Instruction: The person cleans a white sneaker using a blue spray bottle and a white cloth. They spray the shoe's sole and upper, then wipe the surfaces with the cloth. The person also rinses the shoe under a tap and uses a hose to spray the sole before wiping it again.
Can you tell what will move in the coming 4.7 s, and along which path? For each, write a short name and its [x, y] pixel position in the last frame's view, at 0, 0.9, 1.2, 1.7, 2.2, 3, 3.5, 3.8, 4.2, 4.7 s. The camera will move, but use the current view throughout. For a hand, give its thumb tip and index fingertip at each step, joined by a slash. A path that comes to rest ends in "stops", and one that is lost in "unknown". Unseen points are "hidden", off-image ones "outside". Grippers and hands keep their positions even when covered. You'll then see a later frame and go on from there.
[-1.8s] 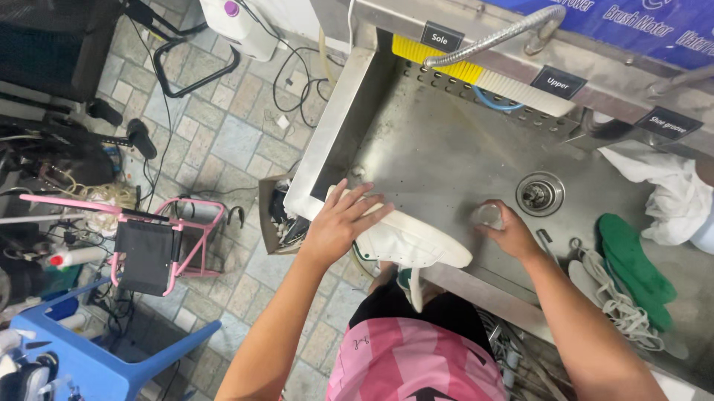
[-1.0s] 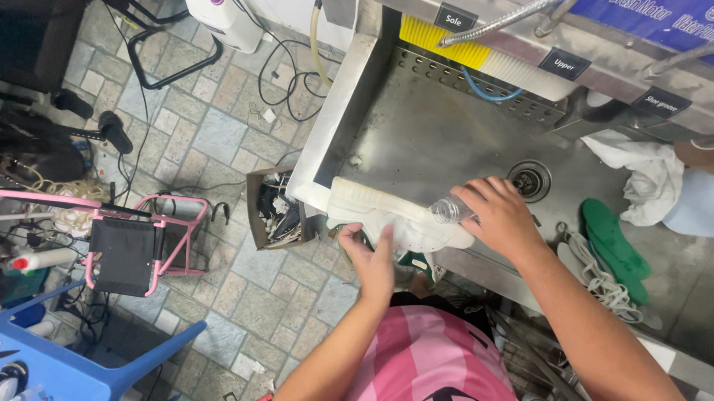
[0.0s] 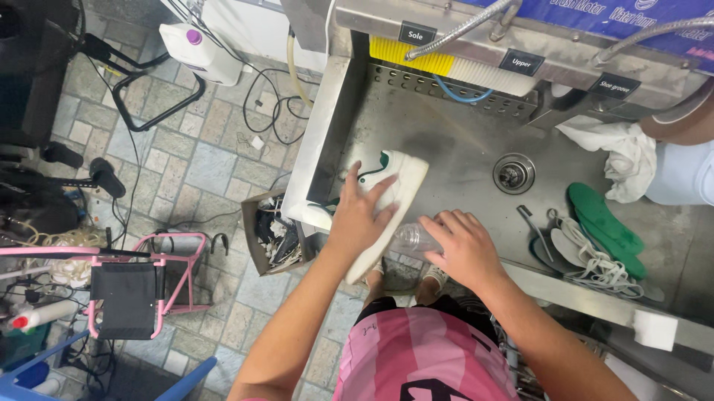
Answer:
white sneaker with green trim: [387, 209] [411, 164] [427, 178] [390, 201] [381, 206] [385, 224] [376, 218] [349, 202] [343, 193] [344, 198]
small clear bottle: [414, 239] [414, 207] [452, 181] [542, 176] [508, 203] [498, 213] stops
white sponge block: [655, 330] [655, 330] [655, 330] [655, 330] [655, 330] [665, 325] [503, 252] [383, 187] [355, 228] [372, 172]
left hand: [394, 208]/[391, 178] [399, 211]/[386, 156] [407, 229]/[404, 171] [350, 229]/[368, 187] [346, 219]/[359, 181] [389, 216]/[399, 199] [394, 250]/[347, 211] [346, 216]/[329, 191] [338, 209]/[336, 197] [342, 206]/[341, 199]
right hand: [428, 254]/[423, 219] [423, 226]/[424, 190] [453, 199]/[462, 167] [509, 181]/[533, 165] [500, 216]/[506, 192] [636, 325]/[683, 313] [501, 268]/[511, 244] [383, 201]/[377, 183] [360, 237]/[349, 222] [370, 192]/[366, 179]

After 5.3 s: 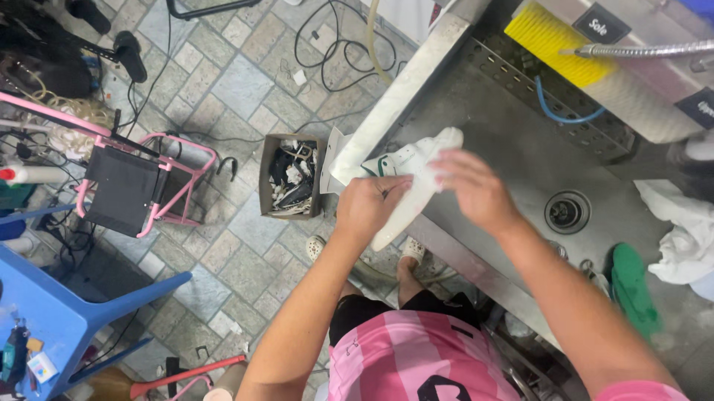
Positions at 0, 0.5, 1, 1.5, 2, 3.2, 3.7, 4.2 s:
white sneaker with green trim: [415, 182] [413, 182] [412, 183] [417, 185] [416, 191] [450, 180] [542, 215] [539, 205]
white sponge block: [431, 176] [426, 179] [419, 202] [408, 240] [434, 197] [511, 173] [627, 228] [631, 181]
left hand: [407, 189]/[407, 182] [405, 184]/[405, 179] [406, 187]/[403, 176] [399, 196]/[398, 205] [408, 184]/[404, 199] [458, 204]/[456, 178] [550, 176]/[534, 188] [591, 159]/[538, 170]
right hand: [449, 183]/[441, 185] [446, 186]/[436, 185] [434, 209]/[425, 207] [416, 249]/[407, 228] [434, 213]/[427, 203] [500, 175]/[505, 158] [581, 225]/[596, 204] [606, 194]/[610, 179]

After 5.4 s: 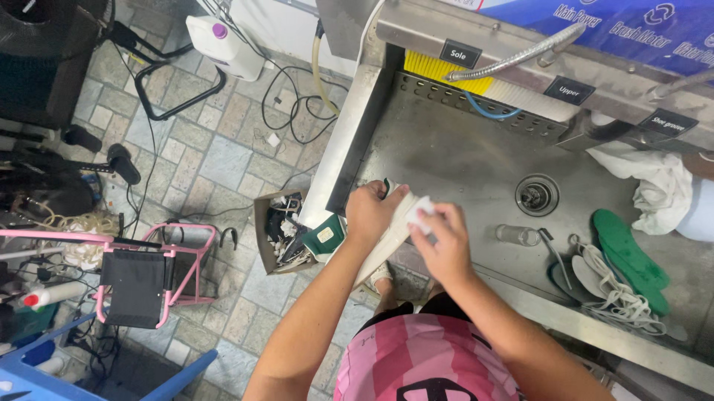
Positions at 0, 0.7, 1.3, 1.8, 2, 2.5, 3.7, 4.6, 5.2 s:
white sneaker with green trim: [388, 232] [393, 226] [387, 227] [381, 233] [384, 232] [389, 214] [400, 210] [398, 206] [405, 207]
white sponge block: [421, 214] [429, 197] [404, 223] [408, 212] [409, 218] [423, 206] [382, 254] [420, 218] [403, 244]
left hand: [407, 186]/[385, 204] [411, 172]/[391, 189] [406, 169]/[390, 186] [387, 216]/[382, 193] [394, 210]/[387, 191] [390, 226]/[365, 193] [379, 267]/[370, 229] [401, 250]/[394, 237] [401, 257]/[397, 247]
right hand: [413, 226]/[419, 213] [412, 219]/[414, 210] [394, 237]/[393, 228] [405, 225]/[402, 213] [406, 228]/[404, 218] [408, 217]/[409, 206] [376, 267]/[375, 256] [410, 229]/[412, 221] [405, 247]/[406, 242]

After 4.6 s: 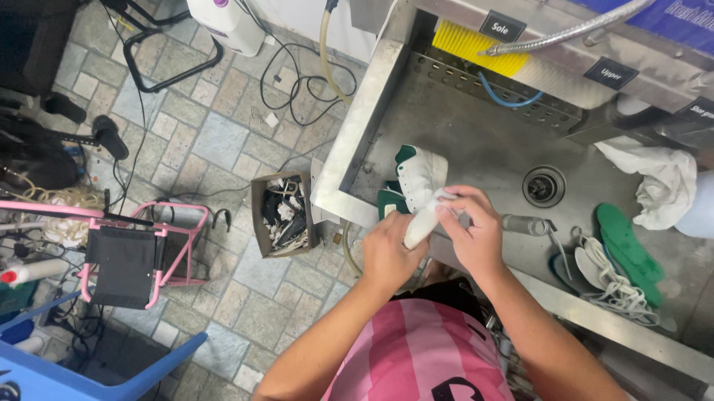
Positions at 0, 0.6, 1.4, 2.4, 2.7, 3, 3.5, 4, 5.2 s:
white sneaker with green trim: [422, 192] [428, 193] [421, 187] [419, 193] [436, 191] [441, 195] [438, 195] [439, 201] [388, 206]
white sponge block: [446, 204] [428, 230] [438, 206] [446, 214] [496, 191] [489, 196] [491, 188] [483, 194] [441, 164]
left hand: [424, 237]/[418, 223] [424, 244]/[420, 234] [421, 236]/[413, 224] [455, 216]/[451, 191] [474, 215]/[466, 194] [472, 215]/[470, 194] [471, 218]/[466, 196] [467, 220]/[461, 201] [385, 236]/[380, 198]
right hand: [436, 215]/[438, 207] [430, 233]/[431, 228] [432, 216]/[435, 211] [441, 226]/[446, 220] [480, 200]/[488, 198] [478, 208]/[486, 203] [483, 199]/[490, 200] [488, 199]/[493, 201] [445, 165]/[446, 162]

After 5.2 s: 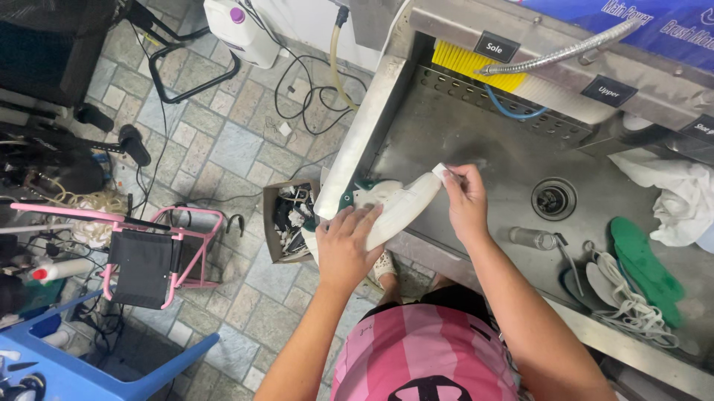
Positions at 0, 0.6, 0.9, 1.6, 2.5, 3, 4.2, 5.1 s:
white sneaker with green trim: [385, 214] [383, 211] [381, 211] [384, 207] [382, 205] [381, 206] [371, 202] [365, 216]
white sponge block: [442, 173] [434, 188] [416, 199] [693, 49] [460, 175] [419, 178] [374, 230] [388, 206]
left hand: [381, 243]/[377, 206] [382, 236]/[380, 221] [381, 233]/[378, 218] [381, 235]/[376, 221] [382, 236]/[377, 218] [386, 224]/[378, 216] [361, 261]/[336, 223] [372, 256]/[330, 217]
right hand: [446, 174]/[447, 171] [424, 202]/[428, 197] [414, 205]/[417, 200] [653, 82]/outside [454, 185]/[461, 163] [408, 196]/[407, 182] [369, 249]/[363, 237] [386, 215]/[386, 203]

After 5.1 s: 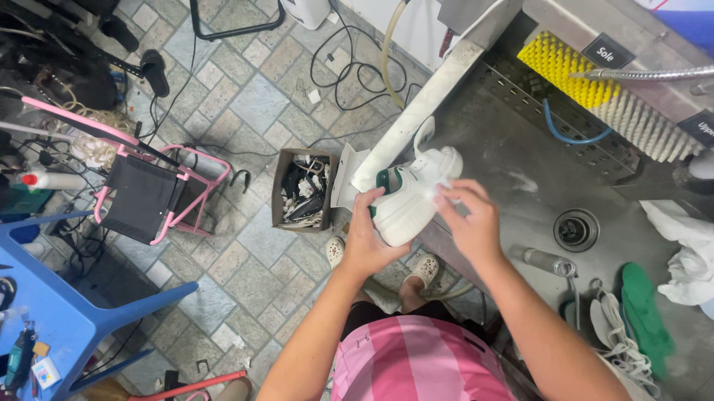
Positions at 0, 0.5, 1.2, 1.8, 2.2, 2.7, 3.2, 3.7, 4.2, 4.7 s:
white sneaker with green trim: [413, 196] [423, 183] [430, 205] [438, 211] [447, 221] [462, 219] [461, 228] [454, 233] [453, 239] [454, 241]
white sponge block: [440, 192] [416, 225] [457, 198] [503, 207] [472, 213] [490, 214] [486, 224] [463, 227] stops
left hand: [408, 238]/[376, 188] [418, 235]/[388, 189] [428, 242]/[413, 203] [421, 206]/[422, 217] [435, 217]/[434, 227] [453, 208]/[450, 214] [452, 208]/[450, 216] [438, 205]/[444, 220] [436, 197]/[443, 222] [434, 198]/[438, 226]
right hand: [435, 200]/[439, 188] [414, 232]/[416, 217] [452, 204]/[453, 191] [529, 206]/[510, 179] [467, 226]/[486, 215] [479, 233]/[480, 212] [475, 239]/[476, 220] [472, 240]/[464, 231] stops

